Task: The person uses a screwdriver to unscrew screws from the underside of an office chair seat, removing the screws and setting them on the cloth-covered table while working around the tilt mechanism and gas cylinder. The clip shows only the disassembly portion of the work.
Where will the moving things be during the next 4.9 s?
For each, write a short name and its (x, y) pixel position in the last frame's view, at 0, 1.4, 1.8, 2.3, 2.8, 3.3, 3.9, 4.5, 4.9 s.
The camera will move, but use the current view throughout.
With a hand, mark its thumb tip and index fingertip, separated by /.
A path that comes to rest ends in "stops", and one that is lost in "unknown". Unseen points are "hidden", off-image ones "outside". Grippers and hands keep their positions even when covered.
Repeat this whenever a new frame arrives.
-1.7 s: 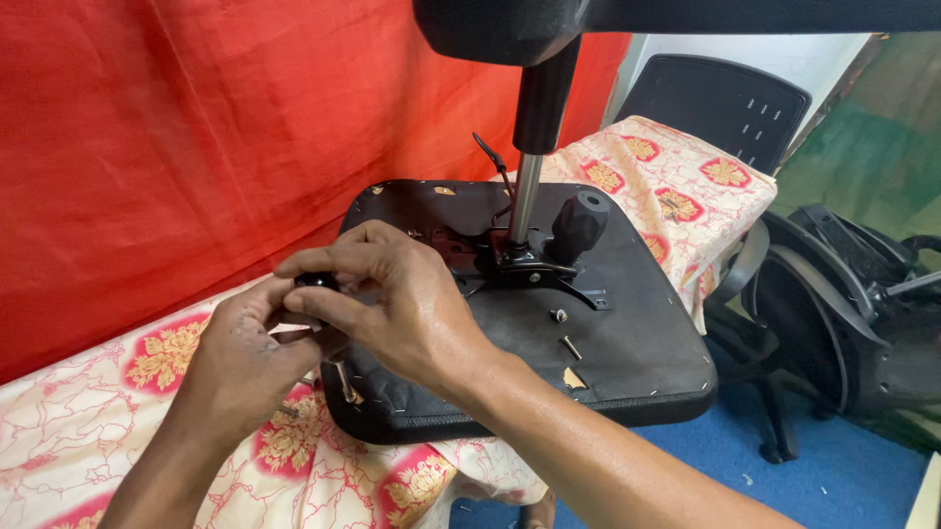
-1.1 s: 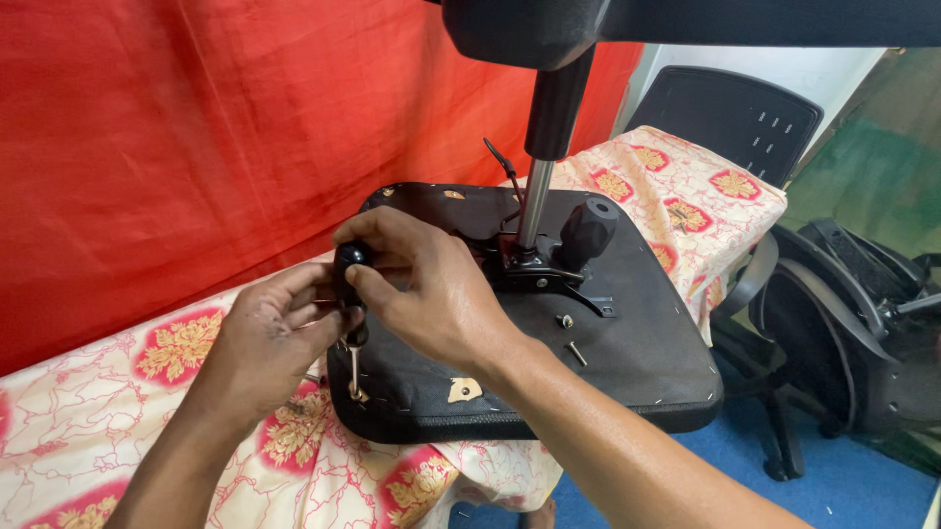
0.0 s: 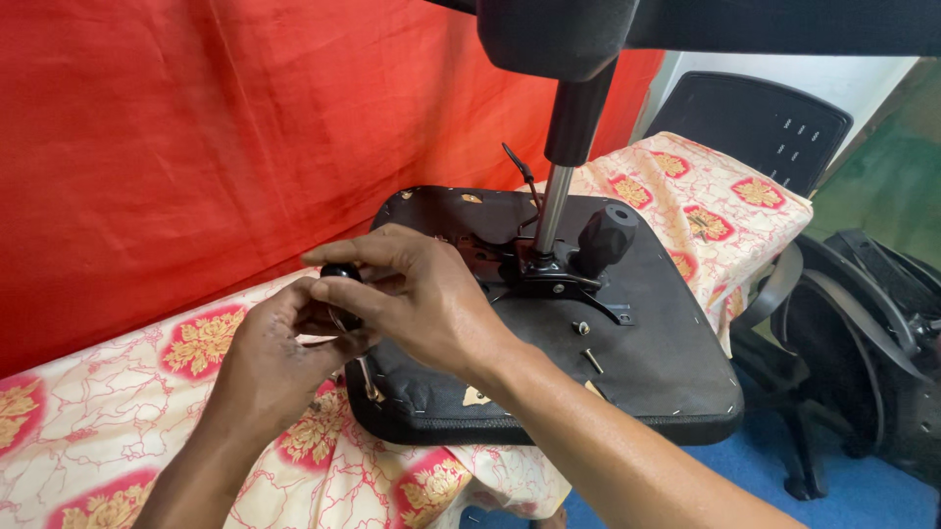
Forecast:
left hand: (363, 334)/(360, 309) (359, 323)/(370, 299) (361, 326)/(359, 309) (370, 322)/(374, 299) (358, 332)/(373, 291) (361, 330)/(365, 304) (361, 332)/(357, 306) (343, 332)/(358, 298) (358, 321)/(371, 298)
right hand: (328, 288)/(320, 261) (342, 275)/(330, 238) (330, 290)/(315, 258) (339, 278)/(337, 235) (340, 277)/(328, 234) (345, 289)/(333, 252) (344, 289)/(341, 249) (338, 277)/(326, 239) (318, 276)/(313, 239)

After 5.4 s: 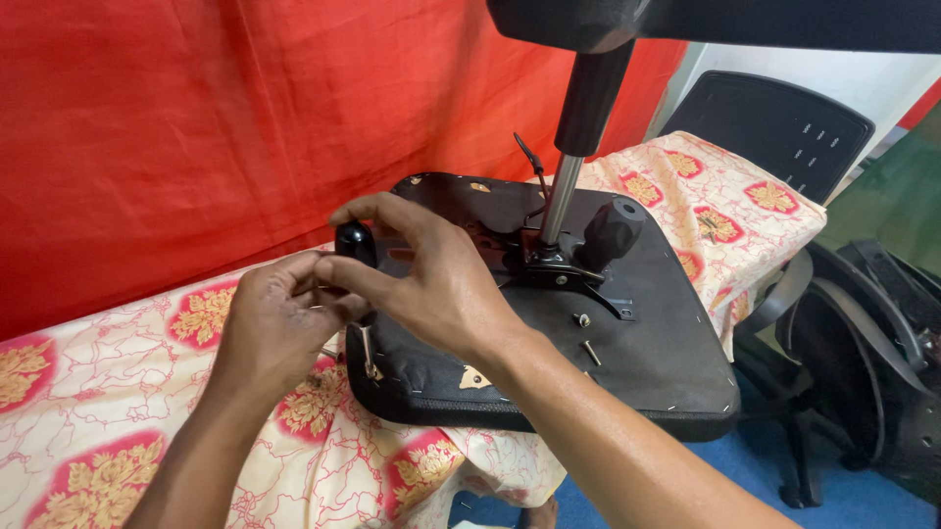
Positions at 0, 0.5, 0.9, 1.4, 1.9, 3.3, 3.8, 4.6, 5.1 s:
left hand: (368, 295)/(371, 274) (365, 306)/(363, 290) (359, 307)/(355, 288) (369, 294)/(362, 283) (373, 299)/(364, 283) (367, 288)/(365, 258) (353, 299)/(371, 277) (374, 301)/(364, 275) (360, 306)/(362, 286)
right hand: (333, 269)/(343, 224) (339, 269)/(340, 232) (327, 275)/(315, 237) (323, 278)/(323, 218) (322, 269)/(335, 223) (321, 289)/(341, 207) (357, 249)/(338, 211) (318, 256)/(339, 229) (332, 269)/(344, 216)

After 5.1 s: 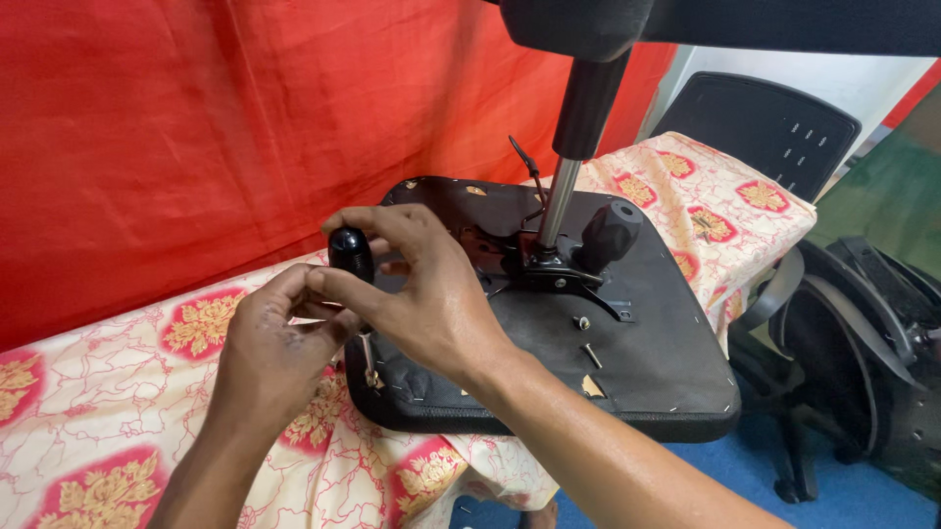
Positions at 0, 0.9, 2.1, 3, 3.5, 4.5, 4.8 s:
black-handled screwdriver: (357, 295) (351, 299) (359, 295) (374, 299) (376, 301) (371, 295) (370, 297)
silver screw: (370, 376) (369, 375) (374, 379) (433, 370) (446, 369) (419, 368) (431, 366)
left hand: (357, 316)/(358, 295) (354, 318)/(359, 273) (371, 304)/(348, 278) (373, 304)/(368, 286) (371, 299)/(362, 291) (383, 310)/(356, 304) (381, 295)/(366, 282)
right hand: (328, 280)/(339, 226) (333, 271)/(330, 230) (335, 254)/(323, 234) (363, 273)/(338, 237) (369, 260)/(332, 230) (364, 267)/(344, 243) (345, 253)/(306, 236)

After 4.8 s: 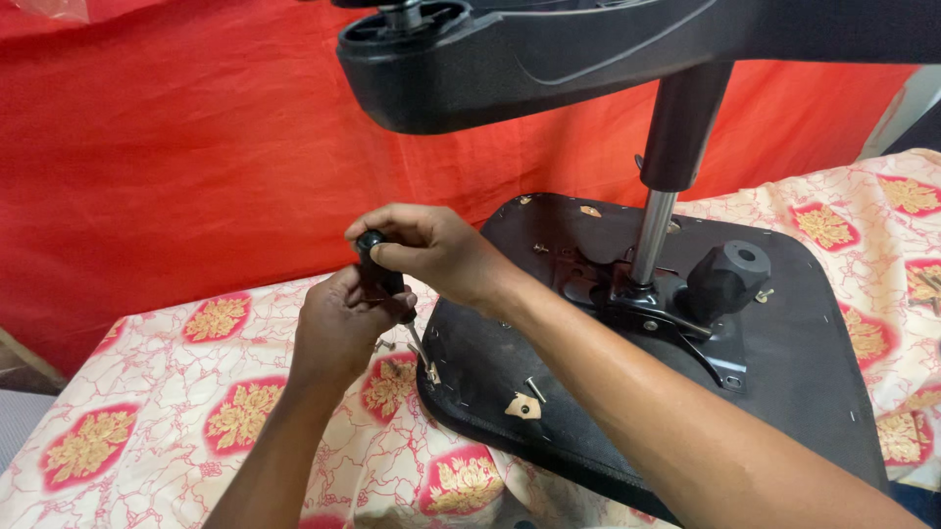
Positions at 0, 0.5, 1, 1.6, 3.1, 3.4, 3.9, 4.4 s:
left hand: (412, 293)/(406, 278) (404, 289)/(405, 275) (412, 296)/(414, 279) (418, 303)/(409, 288) (411, 306)/(412, 293) (412, 306)/(414, 294) (417, 308)/(415, 292) (431, 318)/(408, 299)
right hand: (366, 251)/(342, 232) (363, 253)/(349, 224) (371, 281)/(362, 237) (387, 261)/(376, 217) (366, 290)/(364, 242) (379, 271)/(357, 231) (385, 272)/(359, 227) (401, 265)/(376, 234)

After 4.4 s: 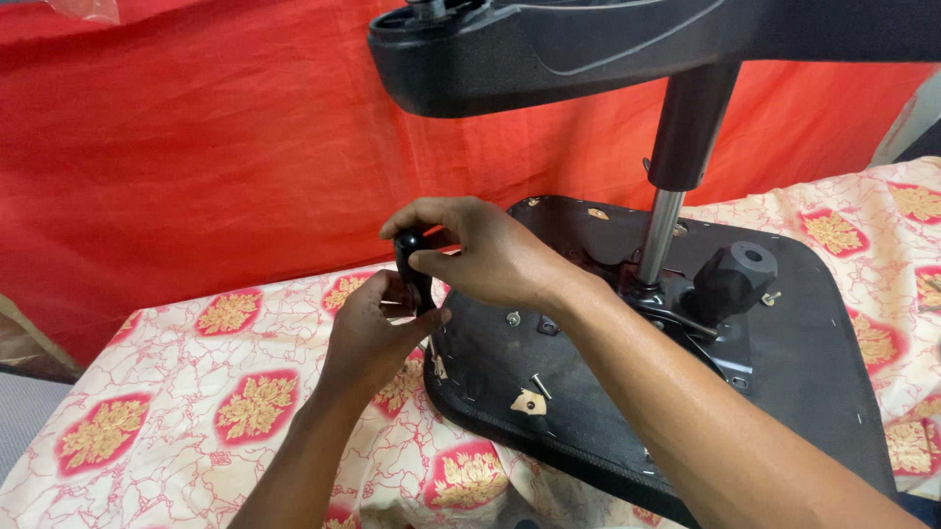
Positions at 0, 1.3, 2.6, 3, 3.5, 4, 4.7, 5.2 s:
left hand: (442, 316)/(419, 297) (436, 357)/(433, 349) (438, 364)/(434, 347) (437, 365)/(434, 347) (441, 359)/(432, 344) (446, 313)/(435, 297) (442, 297)/(440, 268) (433, 296)/(426, 255)
right hand: (416, 262)/(393, 231) (425, 254)/(407, 203) (404, 264)/(421, 235) (402, 274)/(438, 251) (415, 258)/(422, 228) (413, 263)/(448, 234) (413, 252)/(404, 221) (405, 256)/(397, 233)

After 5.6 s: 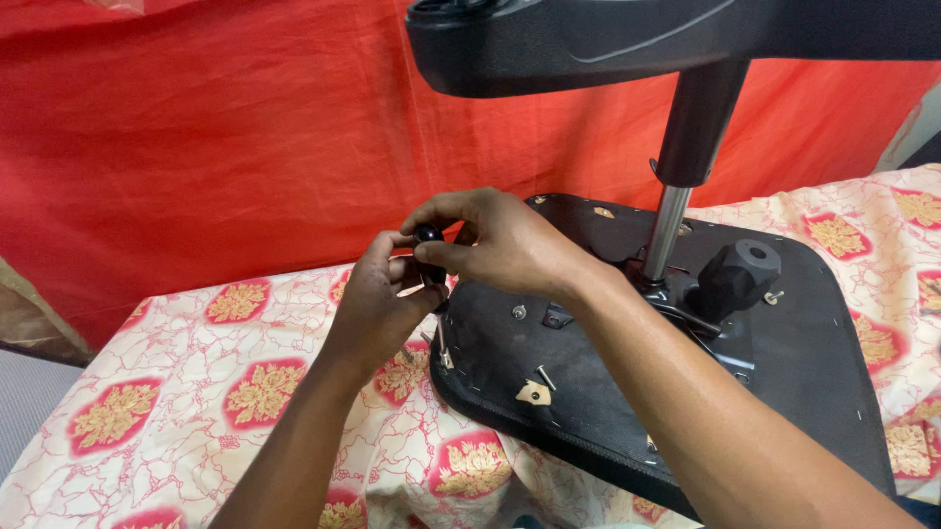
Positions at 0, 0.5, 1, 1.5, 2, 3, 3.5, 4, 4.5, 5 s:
left hand: (443, 291)/(432, 244) (454, 286)/(427, 250) (439, 284)/(414, 236) (439, 285)/(421, 240) (431, 294)/(417, 252) (447, 288)/(433, 272) (441, 290)/(431, 259) stops
right hand: (411, 253)/(401, 231) (425, 250)/(421, 235) (411, 265)/(422, 248) (419, 266)/(440, 247) (416, 270)/(405, 236) (409, 265)/(434, 236) (417, 261)/(417, 217) (424, 266)/(413, 227) (413, 274)/(434, 250) (414, 257)/(409, 210)

